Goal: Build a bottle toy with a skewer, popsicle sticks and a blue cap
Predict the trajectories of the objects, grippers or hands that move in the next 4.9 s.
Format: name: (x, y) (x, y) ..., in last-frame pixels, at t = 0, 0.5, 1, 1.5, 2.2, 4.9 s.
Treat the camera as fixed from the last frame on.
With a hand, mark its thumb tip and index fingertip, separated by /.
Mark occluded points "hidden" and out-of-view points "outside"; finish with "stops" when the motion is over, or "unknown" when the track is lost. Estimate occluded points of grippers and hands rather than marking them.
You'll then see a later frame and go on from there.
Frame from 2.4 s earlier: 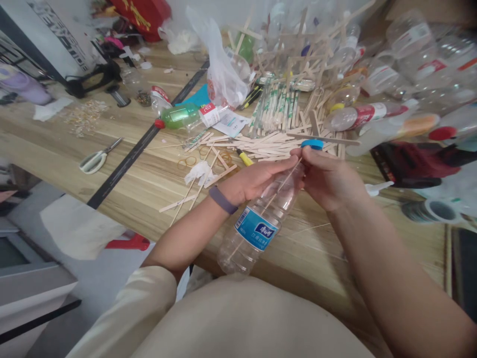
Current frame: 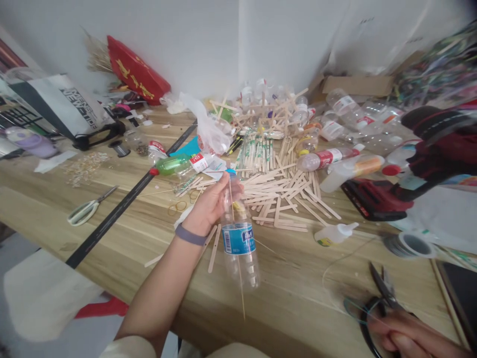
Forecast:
clear bottle toy with blue cap and skewer: (238, 233) (242, 233) (261, 264) (261, 280) (270, 240) (268, 238)
left hand: (229, 170)/(235, 180) (246, 167)/(252, 176) (282, 188)/(291, 202) (270, 189)/(280, 208) (268, 283)/(261, 255) (273, 280)/(263, 266)

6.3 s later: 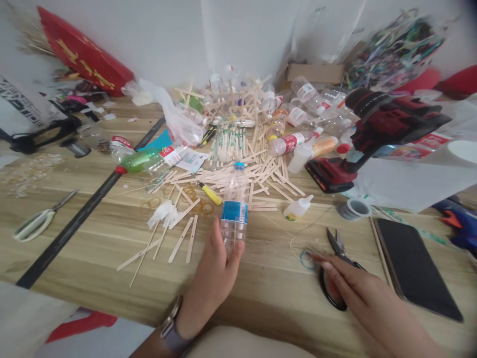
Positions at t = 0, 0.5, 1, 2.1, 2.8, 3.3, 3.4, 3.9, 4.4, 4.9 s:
clear bottle toy with blue cap and skewer: (236, 208) (234, 209) (234, 209) (234, 209) (234, 209) (234, 209) (234, 209) (235, 207) (240, 207) (247, 206)
yellow rubber band: hidden hidden (203, 213) (249, 265) (249, 290) (232, 275) (231, 274) (233, 276) (238, 261) (238, 261)
left hand: (238, 240)/(218, 218) (201, 217)/(202, 221) (200, 214)/(201, 220) (236, 264)/(231, 276) (233, 293)/(244, 297) (226, 273)/(235, 272) (226, 272)/(235, 270) (231, 289)/(231, 282) (223, 265)/(233, 268) (225, 264)/(231, 274)
right hand: (323, 264)/(309, 258) (319, 276)/(309, 255) (308, 278)/(294, 268) (262, 257)/(258, 264) (252, 314)/(249, 318) (229, 275)/(220, 269) (227, 276)/(219, 271) (228, 264)/(229, 276) (242, 255)/(243, 268) (244, 256)/(244, 269)

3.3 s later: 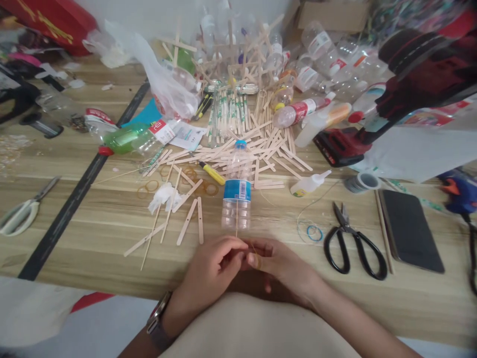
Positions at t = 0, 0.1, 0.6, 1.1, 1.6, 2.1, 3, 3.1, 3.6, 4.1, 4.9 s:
clear bottle toy with blue cap and skewer: (238, 188) (238, 188) (242, 186) (247, 186) (255, 184) (249, 181) (240, 182) (241, 181) (240, 179) (243, 182) (245, 182)
yellow rubber band: (245, 254) (243, 253) (245, 255) (250, 241) (249, 240) (255, 240) (254, 238) (255, 236) (260, 242) (260, 244) (259, 247)
left hand: (239, 252)/(247, 251) (238, 251)/(247, 249) (244, 266)/(244, 260) (234, 245)/(244, 247) (235, 243)/(241, 251) (266, 238)/(263, 242) (265, 236)/(262, 243) (265, 237)/(259, 243) (265, 228)/(257, 240) (265, 233)/(258, 235) (263, 231)/(263, 243)
right hand: (245, 257)/(231, 249) (242, 257)/(230, 251) (241, 245)/(240, 254) (256, 236)/(254, 246) (258, 237)/(256, 247) (259, 237)/(254, 247) (257, 242)/(254, 252) (269, 245)/(265, 256) (269, 256)/(273, 261) (265, 254)/(264, 266) (251, 250)/(255, 274)

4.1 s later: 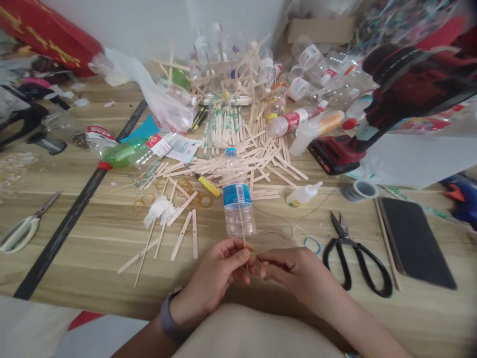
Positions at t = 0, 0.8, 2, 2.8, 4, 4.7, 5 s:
clear bottle toy with blue cap and skewer: (237, 194) (239, 194) (256, 199) (255, 196) (269, 184) (276, 177) (267, 178)
yellow rubber band: (253, 260) (252, 264) (254, 261) (253, 266) (255, 253) (255, 248) (252, 251)
left hand: (256, 250)/(252, 251) (254, 247)/(257, 259) (254, 257)/(246, 268) (247, 247)/(240, 273) (249, 265)/(248, 255) (222, 238)/(228, 243) (234, 241)/(236, 241)
right hand: (259, 270)/(259, 284) (244, 267)/(250, 293) (263, 240)/(260, 264) (240, 263)/(236, 277) (247, 249)/(252, 262) (250, 249)/(251, 261) (248, 254)/(249, 270)

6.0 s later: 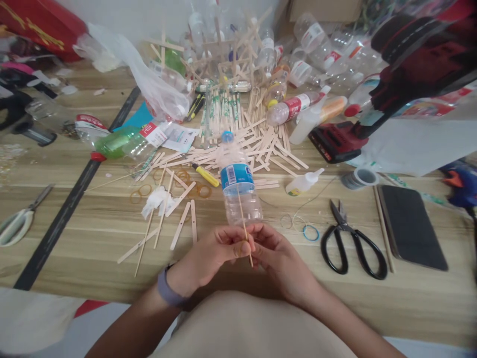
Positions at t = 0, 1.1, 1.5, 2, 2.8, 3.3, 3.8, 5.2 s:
clear bottle toy with blue cap and skewer: (237, 178) (231, 183) (232, 182) (188, 204) (230, 176) (230, 169) (246, 164) (224, 183)
yellow rubber band: (247, 238) (248, 251) (246, 260) (242, 237) (260, 231) (252, 234) (248, 240) (242, 239)
left hand: (257, 245)/(247, 257) (251, 246)/(244, 257) (249, 243)/(245, 254) (238, 253)/(252, 243) (222, 240)/(235, 233) (254, 239)/(254, 251) (259, 249)/(248, 254) (252, 240)/(245, 250)
right hand: (246, 240)/(245, 238) (263, 273)/(256, 276) (231, 265)/(231, 265) (243, 241)/(232, 242) (257, 230)/(250, 241) (250, 236)/(247, 257) (251, 246)/(248, 254) (253, 260)/(248, 263)

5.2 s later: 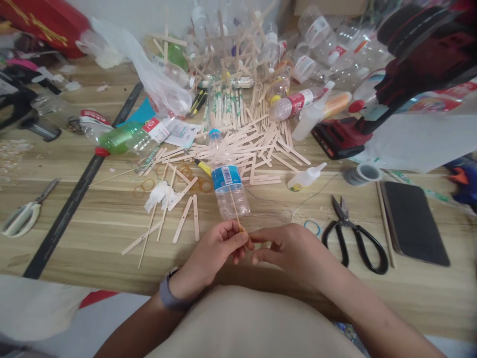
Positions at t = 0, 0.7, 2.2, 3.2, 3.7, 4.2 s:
clear bottle toy with blue cap and skewer: (226, 177) (234, 173) (234, 173) (239, 178) (242, 174) (271, 169)
yellow rubber band: (244, 232) (251, 226) (247, 228) (251, 246) (253, 244) (254, 234)
left hand: (254, 233)/(246, 242) (246, 239)/(252, 231) (258, 232)/(245, 239) (256, 239)/(251, 253) (254, 232)/(252, 247) (249, 240)/(259, 242)
right hand: (254, 253)/(249, 256) (244, 232)/(239, 238) (247, 232)/(249, 240) (261, 254)/(281, 275) (237, 249)/(237, 254) (245, 244)/(244, 251)

